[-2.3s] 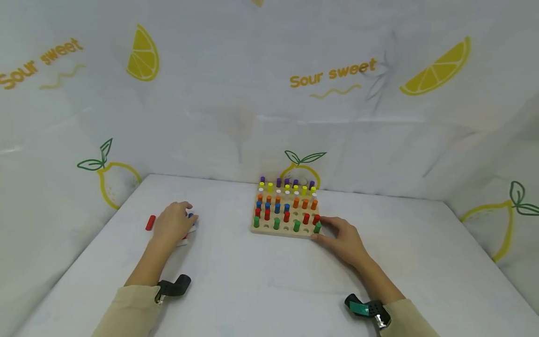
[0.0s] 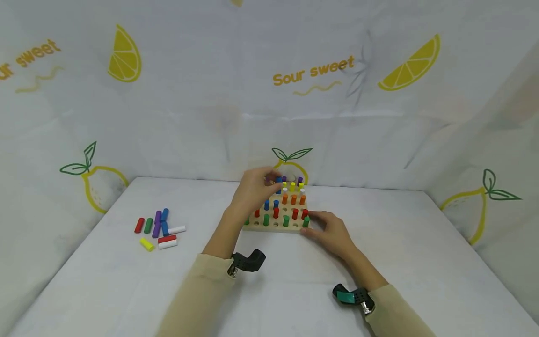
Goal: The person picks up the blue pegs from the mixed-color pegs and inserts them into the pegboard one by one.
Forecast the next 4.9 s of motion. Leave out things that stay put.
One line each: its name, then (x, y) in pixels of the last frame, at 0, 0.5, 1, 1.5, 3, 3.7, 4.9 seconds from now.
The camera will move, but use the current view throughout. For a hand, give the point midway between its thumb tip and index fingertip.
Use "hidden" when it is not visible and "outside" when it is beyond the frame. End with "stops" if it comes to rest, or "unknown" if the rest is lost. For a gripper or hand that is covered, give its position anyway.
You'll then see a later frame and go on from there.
blue peg: (279, 179) (285, 185) (288, 195) (287, 199) (286, 200) (286, 201) (285, 205)
left hand: (288, 183) (295, 188) (297, 197) (296, 202) (295, 202) (295, 205) (278, 204)

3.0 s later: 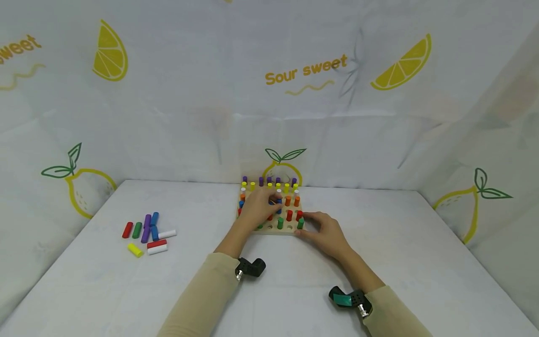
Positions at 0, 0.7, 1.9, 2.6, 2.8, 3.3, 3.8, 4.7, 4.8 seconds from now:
blue peg: (155, 218) (155, 218) (155, 218) (155, 218) (155, 218) (155, 218) (161, 215) (190, 211) (196, 208)
left hand: (289, 203) (289, 207) (272, 205) (199, 204) (178, 204) (160, 211) (168, 216) (196, 211) (201, 209)

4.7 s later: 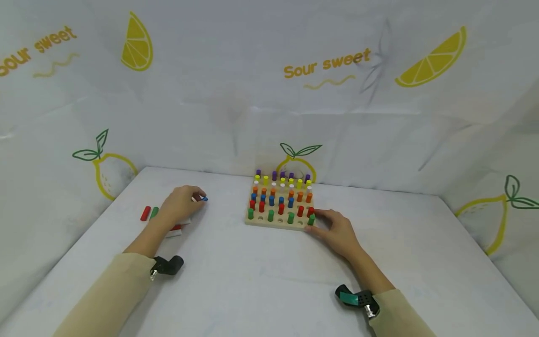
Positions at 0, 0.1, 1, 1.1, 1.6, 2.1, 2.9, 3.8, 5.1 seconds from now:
blue peg: (204, 199) (209, 197) (268, 185) (275, 184) (296, 183) (301, 191) (300, 196) (300, 201) (300, 202)
left hand: (210, 201) (215, 199) (277, 188) (284, 188) (305, 186) (311, 194) (310, 199) (309, 203) (282, 198)

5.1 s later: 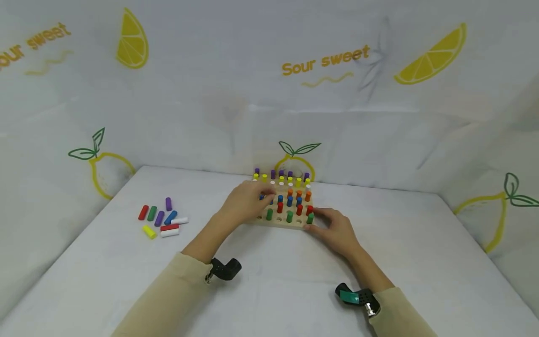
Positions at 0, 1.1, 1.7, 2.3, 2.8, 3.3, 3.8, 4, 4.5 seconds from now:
blue peg: (170, 217) (170, 217) (173, 212) (176, 210) (198, 201) (236, 195) (288, 187) (299, 186) (308, 188)
left hand: (280, 197) (181, 208) (180, 214) (183, 213) (206, 204) (245, 199) (297, 190) (307, 189) (317, 191)

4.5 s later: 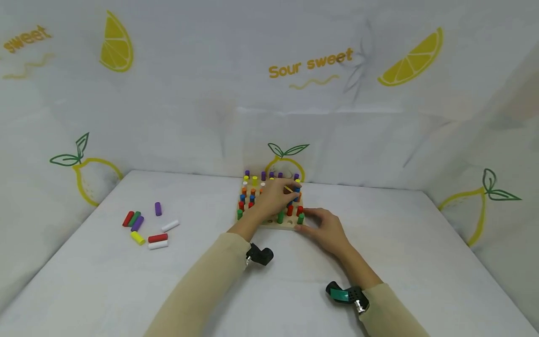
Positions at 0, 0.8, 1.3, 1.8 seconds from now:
blue peg: (297, 189) (299, 198) stops
left hand: (307, 191) (308, 201) stops

